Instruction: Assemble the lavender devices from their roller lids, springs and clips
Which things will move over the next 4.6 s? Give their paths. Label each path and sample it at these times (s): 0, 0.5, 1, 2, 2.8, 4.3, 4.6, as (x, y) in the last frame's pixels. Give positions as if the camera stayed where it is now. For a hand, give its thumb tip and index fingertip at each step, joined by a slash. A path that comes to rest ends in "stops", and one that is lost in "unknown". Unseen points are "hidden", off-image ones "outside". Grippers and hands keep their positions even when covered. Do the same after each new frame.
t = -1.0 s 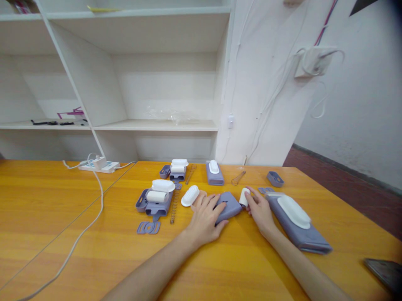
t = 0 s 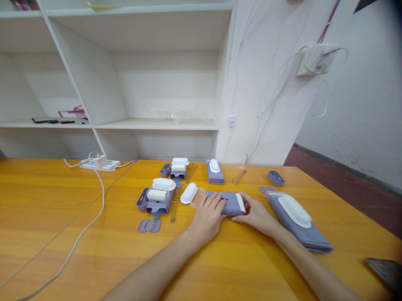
clear plastic cap: (199, 197) (199, 197) (199, 197) (198, 197) (199, 198) (232, 209) (241, 202)
left hand: (224, 215)/(227, 202) (224, 215)/(228, 202) (224, 215)/(227, 202) (222, 209)/(219, 196) (207, 214)/(218, 197) (226, 227)/(235, 220) (227, 216)/(229, 202)
right hand: (235, 218)/(234, 196) (235, 217)/(237, 196) (234, 216)/(236, 194) (254, 197)/(249, 204) (252, 197)/(247, 202) (231, 220)/(229, 200) (237, 206)/(245, 188)

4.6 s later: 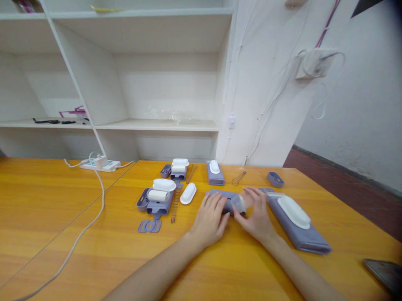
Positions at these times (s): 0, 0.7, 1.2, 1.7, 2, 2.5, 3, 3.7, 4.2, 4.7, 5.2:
lavender device body: (225, 202) (216, 203) (214, 201) (217, 204) (218, 203) (219, 204) (219, 205) (218, 209) (216, 205) (216, 206) (219, 207)
white roller: hidden (230, 201) (228, 198) (232, 204) (234, 201) (236, 205) (236, 208) (232, 208) stops
clear plastic cap: (241, 203) (239, 203) (242, 202) (234, 205) (237, 204) (238, 205) (237, 209) (234, 209) (232, 204) stops
left hand: (227, 217)/(229, 203) (226, 216)/(212, 197) (224, 212)/(211, 193) (226, 219)/(216, 193) (227, 217)/(216, 194) (227, 220)/(219, 195) (224, 219)/(220, 194) (229, 228)/(225, 204) (229, 223)/(214, 195) (226, 219)/(214, 194) (227, 221)/(218, 199)
right hand: (237, 207)/(245, 189) (243, 213)/(236, 192) (239, 209)/(238, 187) (235, 216)/(238, 189) (234, 215)/(236, 190) (236, 216)/(234, 193) (238, 218)/(233, 194) (231, 222)/(230, 196) (228, 221)/(233, 191) (224, 224)/(234, 192) (225, 211)/(231, 193)

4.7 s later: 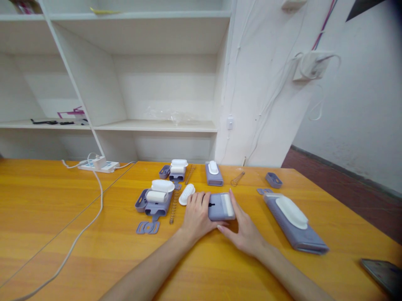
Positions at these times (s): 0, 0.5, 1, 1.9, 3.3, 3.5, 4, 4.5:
lavender device body: (214, 207) (217, 208) (218, 205) (223, 200) (224, 199) (224, 199) (221, 205) (220, 207)
clear plastic cap: (230, 206) (232, 206) (234, 206) (238, 202) (240, 203) (240, 203) (236, 209) (234, 211)
white oval lid: (187, 195) (187, 195) (187, 195) (187, 195) (189, 195) (190, 196) (208, 195) (211, 198)
left hand: (224, 220)/(212, 195) (225, 221)/(216, 199) (226, 218)/(212, 196) (219, 210)/(210, 194) (206, 206)/(203, 191) (202, 203)/(201, 194) (212, 202)/(213, 192) (213, 206)/(219, 195)
right hand: (222, 225)/(232, 193) (223, 212)/(229, 194) (226, 212)/(228, 196) (233, 205)/(233, 193) (234, 205)/(235, 195) (234, 205)/(234, 196) (231, 211)/(227, 201) (229, 214)/(225, 203)

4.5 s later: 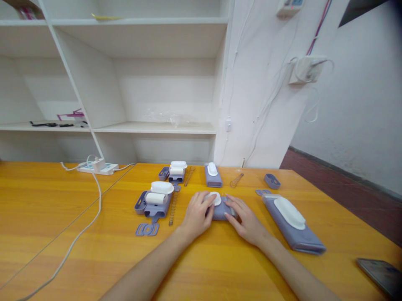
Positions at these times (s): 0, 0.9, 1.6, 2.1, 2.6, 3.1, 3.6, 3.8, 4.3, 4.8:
clear plastic cap: (233, 212) (233, 211) (233, 212) (232, 216) (235, 224) (233, 221) (227, 223) (226, 222) (229, 214) (229, 214)
white oval lid: (210, 199) (212, 202) (212, 203) (211, 201) (215, 206) (216, 202) (215, 202) (215, 202) (214, 199) (213, 198)
left hand: (212, 207)/(218, 196) (210, 207)/(219, 200) (211, 209)/(218, 200) (209, 205)/(210, 195) (212, 210)/(216, 200) (217, 208)/(211, 193) (225, 218)/(210, 193) (225, 218)/(210, 193) (220, 210)/(211, 188) (230, 227)/(228, 209)
right hand: (228, 215)/(224, 204) (228, 215)/(223, 204) (228, 215)/(223, 204) (225, 220)/(223, 200) (224, 226)/(221, 204) (223, 220)/(225, 196) (221, 221)/(223, 194) (220, 220)/(222, 194) (235, 198)/(233, 185) (257, 181)/(259, 179)

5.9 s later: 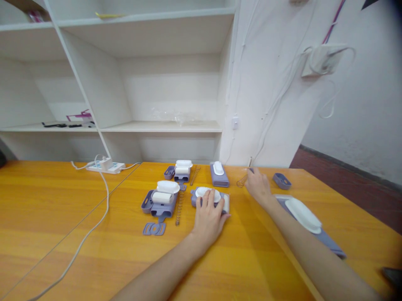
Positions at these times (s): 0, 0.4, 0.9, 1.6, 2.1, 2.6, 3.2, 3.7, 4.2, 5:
lavender device body: (210, 201) (211, 200) (217, 199) stops
white roller: (226, 203) (228, 204) (233, 203) (233, 199) stops
clear plastic cap: (227, 204) (228, 204) (233, 203) (234, 200) stops
white oval lid: (208, 194) (210, 194) (215, 191) stops
metal coil spring: (243, 180) (245, 176) (218, 182) (236, 202) (262, 199) (247, 201) (252, 201) (256, 205) (255, 205) (257, 217)
flat lavender clips: (252, 171) (248, 177) (233, 188) (231, 205) (227, 206) (226, 211) (228, 206) (225, 207) stops
left hand: (229, 215)/(226, 200) (226, 216)/(229, 198) (227, 215)/(223, 195) (229, 220)/(230, 201) (218, 213)/(228, 212) (223, 213)/(228, 205) (225, 214)/(231, 201) (226, 211)/(229, 201) (226, 212)/(230, 202) (224, 210)/(228, 198)
right hand: (249, 177)/(247, 173) (246, 182)/(244, 180) (238, 194)/(235, 191) (226, 209)/(224, 207) (247, 200)/(239, 204) (230, 207)/(229, 209) (234, 204)/(233, 205) (234, 206)/(234, 203) (233, 207)/(232, 203) (230, 206)/(229, 205)

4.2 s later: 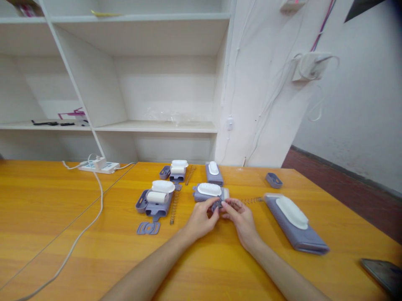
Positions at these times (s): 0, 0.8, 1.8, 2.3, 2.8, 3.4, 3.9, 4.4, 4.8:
metal coil spring: (245, 201) (246, 213) (242, 219) (237, 206) (237, 216) (239, 201) (239, 200) (235, 203) (233, 204)
left hand: (219, 210)/(223, 200) (217, 208)/(221, 197) (215, 209)/(222, 200) (216, 207)/(218, 201) (216, 203)/(216, 198) (216, 201)/(218, 198) (219, 207)/(218, 196) stops
right hand: (226, 204)/(225, 201) (223, 204)/(222, 203) (218, 211)/(218, 198) (219, 210)/(219, 212) (217, 212)/(216, 205) stops

